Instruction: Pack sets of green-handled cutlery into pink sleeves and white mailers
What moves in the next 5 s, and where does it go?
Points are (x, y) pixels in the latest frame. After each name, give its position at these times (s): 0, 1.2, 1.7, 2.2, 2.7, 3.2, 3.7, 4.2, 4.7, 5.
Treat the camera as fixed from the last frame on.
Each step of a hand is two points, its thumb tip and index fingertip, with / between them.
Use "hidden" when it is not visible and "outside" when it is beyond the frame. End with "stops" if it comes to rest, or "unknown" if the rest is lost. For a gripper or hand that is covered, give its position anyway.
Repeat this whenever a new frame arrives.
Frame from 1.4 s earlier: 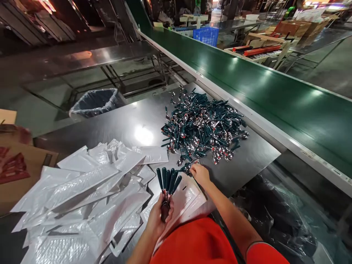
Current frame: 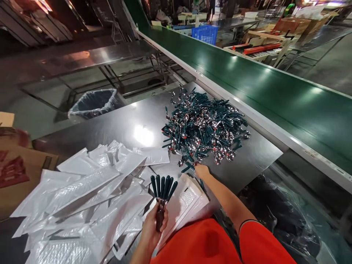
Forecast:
bunch of green-handled spoons: (162, 198) (176, 184) (186, 197) (178, 198) (173, 203) (174, 205) (179, 208) (183, 210) (186, 211) (192, 205)
left hand: (161, 200)/(163, 207) (172, 191)/(179, 190) (175, 192)/(183, 199) (171, 196)/(174, 205) (166, 196)/(169, 203) (167, 203)/(170, 205) (171, 202)/(173, 208) (173, 203)/(175, 211) (177, 205)/(176, 216) (178, 192)/(184, 197)
right hand: (194, 172)/(195, 168) (177, 191)/(182, 191) (185, 204)/(178, 193) (183, 209)/(189, 189) (191, 202)/(194, 195) (190, 199)/(192, 201) (189, 204)/(187, 197) (191, 202)/(189, 205) (188, 200)/(188, 198) (201, 187)/(204, 190)

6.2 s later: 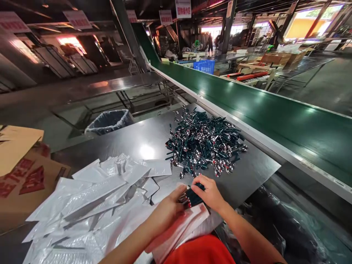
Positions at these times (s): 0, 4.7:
white bubble mailer: (176, 220) (196, 219)
left hand: (181, 211)/(189, 212) (170, 227)/(186, 232)
right hand: (190, 186)/(191, 189) (221, 214)/(208, 222)

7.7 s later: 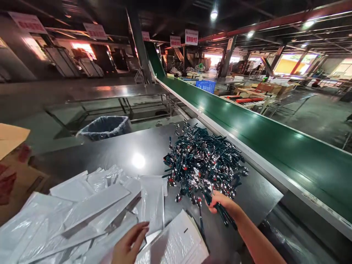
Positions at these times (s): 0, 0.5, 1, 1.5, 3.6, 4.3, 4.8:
bunch of green-handled spoons: (216, 202) (202, 255) (200, 241) (182, 250) (171, 253) (166, 235) (181, 249)
right hand: (210, 203)/(208, 198) outside/(185, 261) (191, 251)/(191, 239) (184, 251)/(173, 247) unknown

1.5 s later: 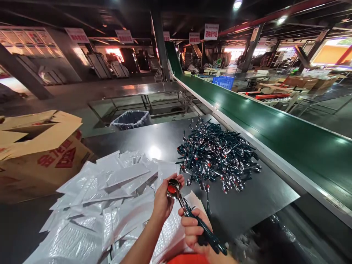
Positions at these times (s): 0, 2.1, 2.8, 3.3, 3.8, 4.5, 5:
bunch of green-handled spoons: (190, 211) (181, 214) (177, 204) (189, 216) (177, 210) (164, 204) (170, 206)
left hand: (166, 177)/(175, 175) (169, 187)/(169, 192) (159, 186)/(163, 192) (185, 211)/(188, 220) unknown

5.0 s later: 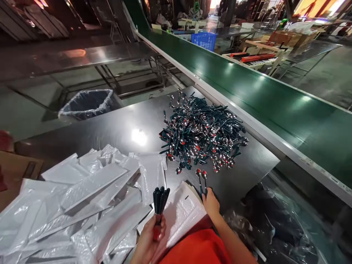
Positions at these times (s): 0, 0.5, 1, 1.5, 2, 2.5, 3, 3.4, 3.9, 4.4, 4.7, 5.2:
bunch of green-handled spoons: (159, 208) (158, 209) (156, 210) (154, 206) (146, 207) (161, 205) (171, 211) (174, 217) (178, 217) (168, 214) (177, 227) (165, 230)
green-handled spoon: (205, 183) (209, 181) (198, 155) (200, 157) (206, 175) (189, 195) (181, 208) hidden hidden hidden hidden hidden
right hand: (203, 194)/(205, 192) (214, 191)/(213, 189) (195, 155)/(199, 155) (197, 157)/(201, 159) (207, 179)/(207, 183) (191, 201)/(195, 200) (187, 211)/(195, 198) (187, 225)/(182, 216) (183, 226)/(180, 219) (187, 201)/(187, 171) (177, 226)/(168, 205) (174, 236)/(178, 207)

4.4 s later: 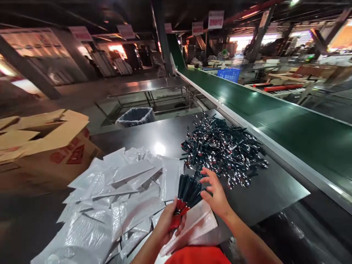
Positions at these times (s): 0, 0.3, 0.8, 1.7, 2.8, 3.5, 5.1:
bunch of green-handled spoons: (184, 200) (191, 209) (183, 205) (182, 206) (185, 211) (187, 211) (211, 221)
left hand: (179, 195)/(185, 211) (187, 204)/(186, 220) (181, 203)/(179, 216) (179, 207)/(178, 217) (181, 210)/(180, 221) (181, 210)/(182, 220) (198, 167)/(206, 162)
right hand: (202, 188)/(204, 168) (192, 203)/(188, 187) (191, 203)/(196, 185) (196, 201)/(194, 190) (193, 208)/(192, 209) (198, 202)/(193, 198) (220, 203)/(218, 208)

